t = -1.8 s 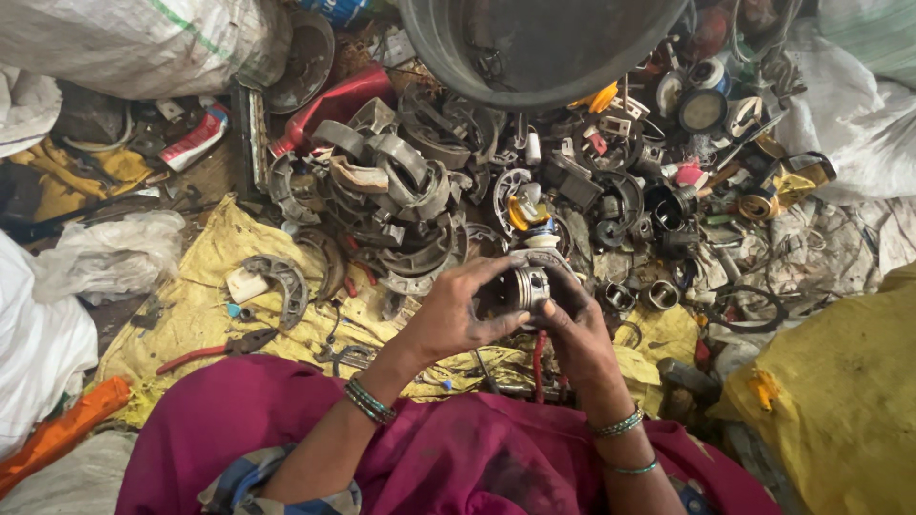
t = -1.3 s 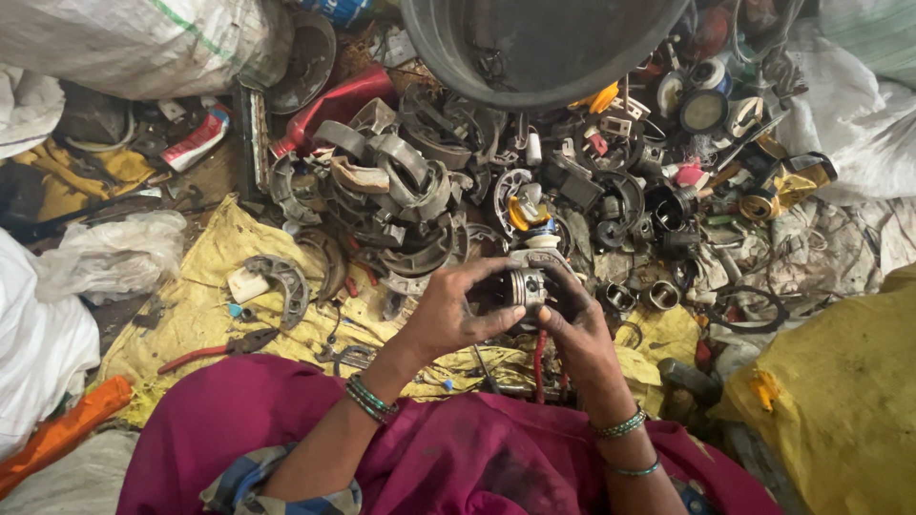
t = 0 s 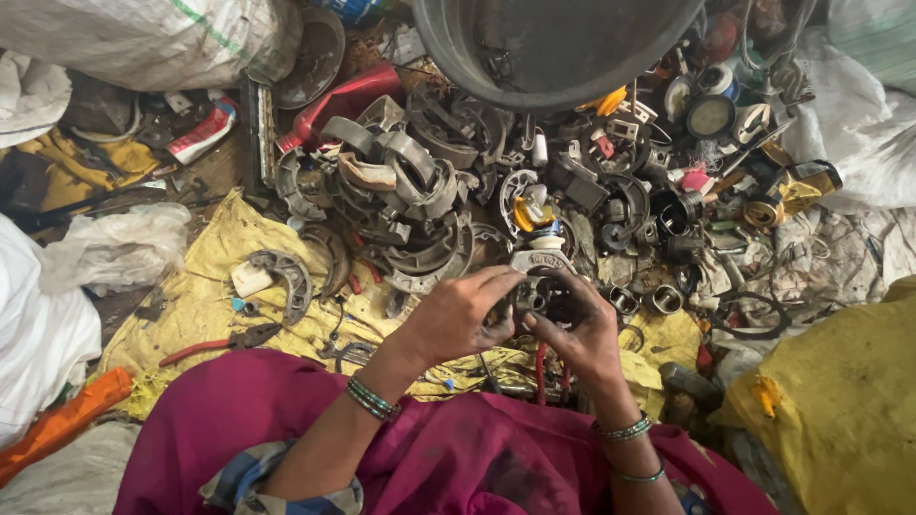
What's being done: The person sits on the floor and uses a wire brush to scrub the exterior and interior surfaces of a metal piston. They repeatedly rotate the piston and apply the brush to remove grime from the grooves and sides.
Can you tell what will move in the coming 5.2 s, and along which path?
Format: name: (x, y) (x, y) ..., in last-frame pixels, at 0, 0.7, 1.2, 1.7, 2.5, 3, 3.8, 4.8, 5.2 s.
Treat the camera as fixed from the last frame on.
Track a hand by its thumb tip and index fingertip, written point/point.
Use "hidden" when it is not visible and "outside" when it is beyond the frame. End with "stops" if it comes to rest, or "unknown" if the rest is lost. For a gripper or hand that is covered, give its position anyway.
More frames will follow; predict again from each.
grooved metal piston: (530, 299) (545, 324) (556, 321) (543, 299) (536, 292) (529, 289) (507, 320) (503, 302) (500, 299)
left hand: (515, 318)/(519, 270) (519, 330)/(519, 311) (532, 343)/(532, 324) (537, 314)/(528, 283) (526, 317)/(519, 264) (524, 308)/(522, 267) (513, 317)/(526, 276) (516, 326)/(514, 287) (519, 325)/(507, 282)
right hand: (526, 318)/(547, 268) (558, 305)/(534, 299) (555, 314)/(548, 296) (559, 295)/(552, 269) (555, 313)/(554, 266) (541, 316)/(549, 271) (541, 317)/(544, 305) (526, 339)/(534, 310) (527, 319)/(529, 305)

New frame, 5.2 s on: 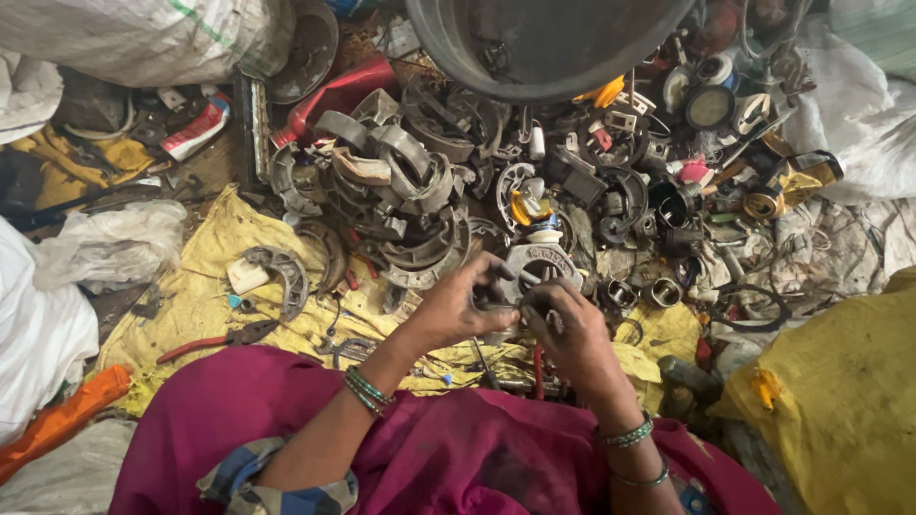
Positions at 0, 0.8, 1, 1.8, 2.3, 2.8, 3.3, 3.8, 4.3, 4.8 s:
grooved metal piston: (499, 293) (505, 303) (511, 300) (504, 281) (489, 277) (514, 295) (527, 284) stops
left hand: (519, 320)/(506, 276) (530, 331)/(529, 277) (531, 334)/(531, 267) (523, 314)/(516, 255) (513, 299)/(497, 256) (528, 337)/(519, 260) (525, 325)/(504, 258) (523, 318)/(515, 259) (525, 307)/(503, 263) (517, 293)/(514, 264)
right hand: (527, 313)/(529, 300) (533, 300)/(535, 293) (536, 298)/(537, 293) (569, 335)/(564, 327) (599, 268)/(606, 228) (551, 292)/(530, 272) (567, 298)/(542, 275) (563, 293)/(539, 275) (552, 297)/(545, 262) (518, 305)/(549, 272)

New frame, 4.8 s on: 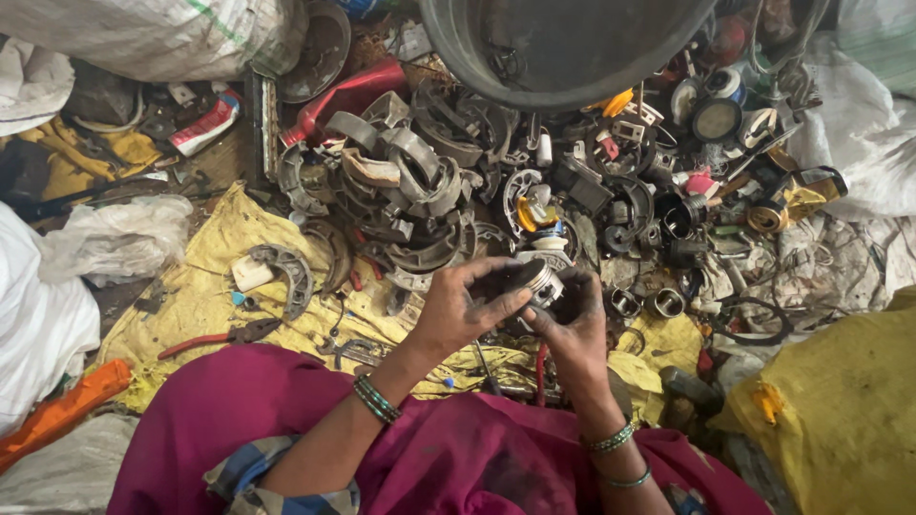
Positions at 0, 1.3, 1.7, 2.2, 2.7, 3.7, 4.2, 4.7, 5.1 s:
grooved metal piston: (535, 285) (540, 294) (530, 312) (524, 319) (525, 312) (527, 308) (529, 315) (517, 310) (514, 308)
left hand: (525, 297)/(521, 268) (518, 303)/(519, 277) (509, 331)/(532, 287) (498, 335)/(519, 298) (502, 344)/(520, 286) (517, 343)/(534, 272) (519, 347)/(535, 286) (525, 339)/(517, 270) (519, 327)/(511, 278)
right hand: (525, 309)/(555, 277) (555, 296)/(554, 274) (553, 297)/(540, 286) (545, 295)/(527, 294) (550, 291)/(526, 297) (553, 283)/(528, 289) (559, 284)/(527, 288) (552, 293)/(535, 294) (542, 293)/(524, 285)

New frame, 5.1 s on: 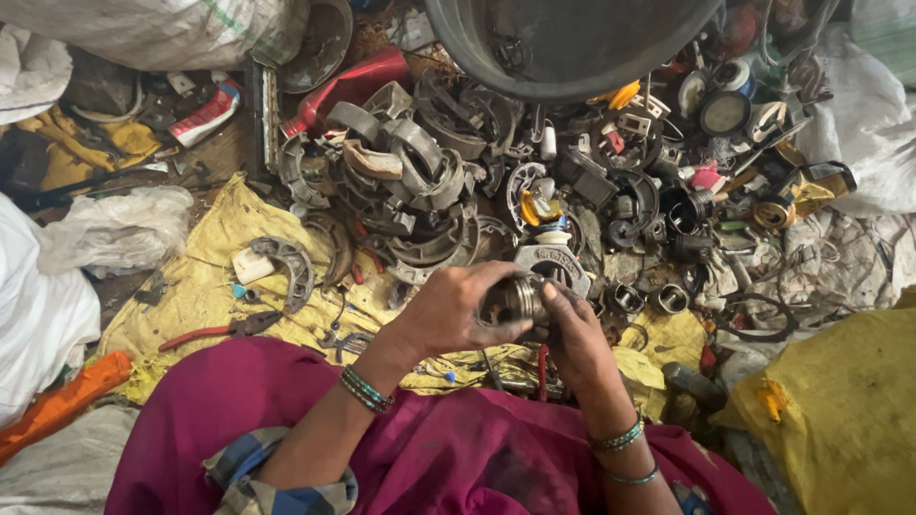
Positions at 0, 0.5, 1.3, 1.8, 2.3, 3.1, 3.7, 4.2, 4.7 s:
grooved metal piston: (518, 303) (522, 303) (515, 299) (535, 318) (548, 327) (554, 327) (535, 320) (532, 311) (527, 307)
left hand: (524, 322)/(517, 272) (524, 340)/(524, 274) (525, 326)/(515, 274) (519, 319)/(523, 286) (518, 337)/(519, 318) (543, 352)/(528, 308) (553, 355)/(526, 289) (551, 343)/(528, 279) (547, 336)/(521, 270)
right hand: (547, 289)/(529, 279) (556, 286)/(536, 287) (549, 288)/(533, 280) (564, 290)/(545, 306) (564, 294)/(546, 299) (565, 287)/(551, 306) (557, 287)/(544, 304) (559, 284)/(543, 291) (563, 285)/(539, 288)

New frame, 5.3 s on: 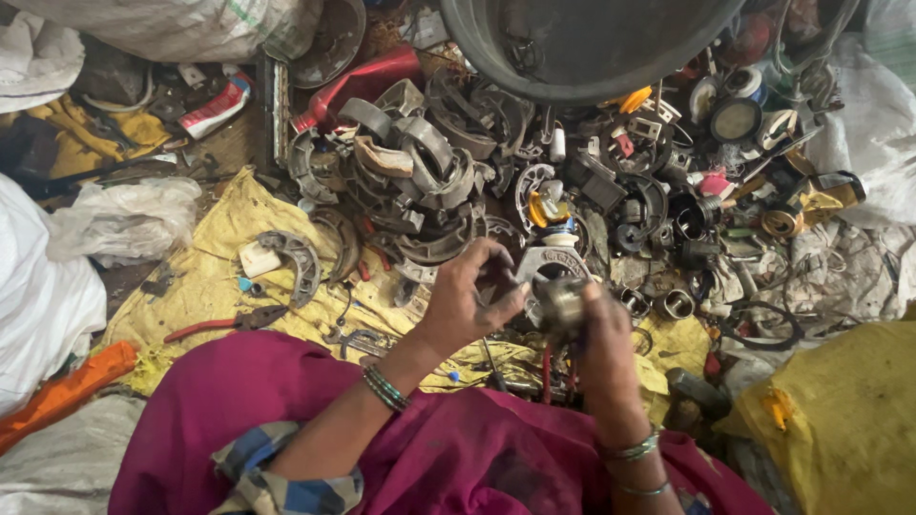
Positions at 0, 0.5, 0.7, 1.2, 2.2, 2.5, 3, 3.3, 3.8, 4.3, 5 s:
grooved metal piston: (561, 306) (586, 315) (583, 317) (565, 331) (563, 332) (557, 330) (550, 322) (558, 324) (553, 329) (561, 331) (560, 289)
left hand: (534, 289)/(515, 269) (555, 317)/(568, 293) (553, 319)/(563, 299) (542, 345)/(540, 316) (550, 351)/(546, 320) (549, 344)/(548, 316) (548, 339)/(540, 308) (550, 330)/(549, 313) (529, 330)/(552, 314) (550, 358)/(549, 318) (551, 301)/(528, 245)
right hand: (588, 291)/(561, 294) (616, 285)/(588, 292) (609, 291)/(582, 296) (585, 295)/(564, 309) (576, 301)/(560, 303) (572, 295)/(554, 295) (562, 297)/(546, 301) (567, 293)/(552, 297) (550, 298)/(558, 296) (562, 303)/(554, 304) (595, 276)/(555, 279)

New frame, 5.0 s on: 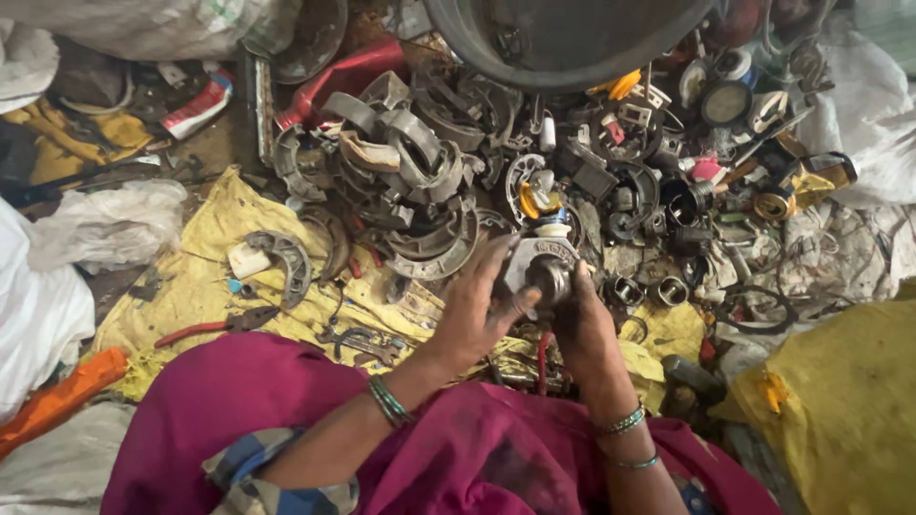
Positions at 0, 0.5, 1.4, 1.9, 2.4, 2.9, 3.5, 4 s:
grooved metal piston: (548, 282) (526, 271) (501, 304) (492, 300) (426, 210) (452, 211) (501, 275) (537, 269)
left hand: (539, 295)/(514, 239) (523, 282)/(514, 248) (521, 281)/(516, 285) (507, 254)/(502, 280) (396, 171)/(425, 170) (440, 192)/(452, 176) (487, 239)/(508, 254) (536, 285)/(528, 250)
right hand: (583, 268)/(544, 271) (564, 278)/(542, 268) (527, 310)/(536, 316) (522, 314)/(529, 323) (514, 335)/(519, 339) (674, 132)/(656, 162) (521, 309)/(540, 256) (562, 278)/(553, 256)

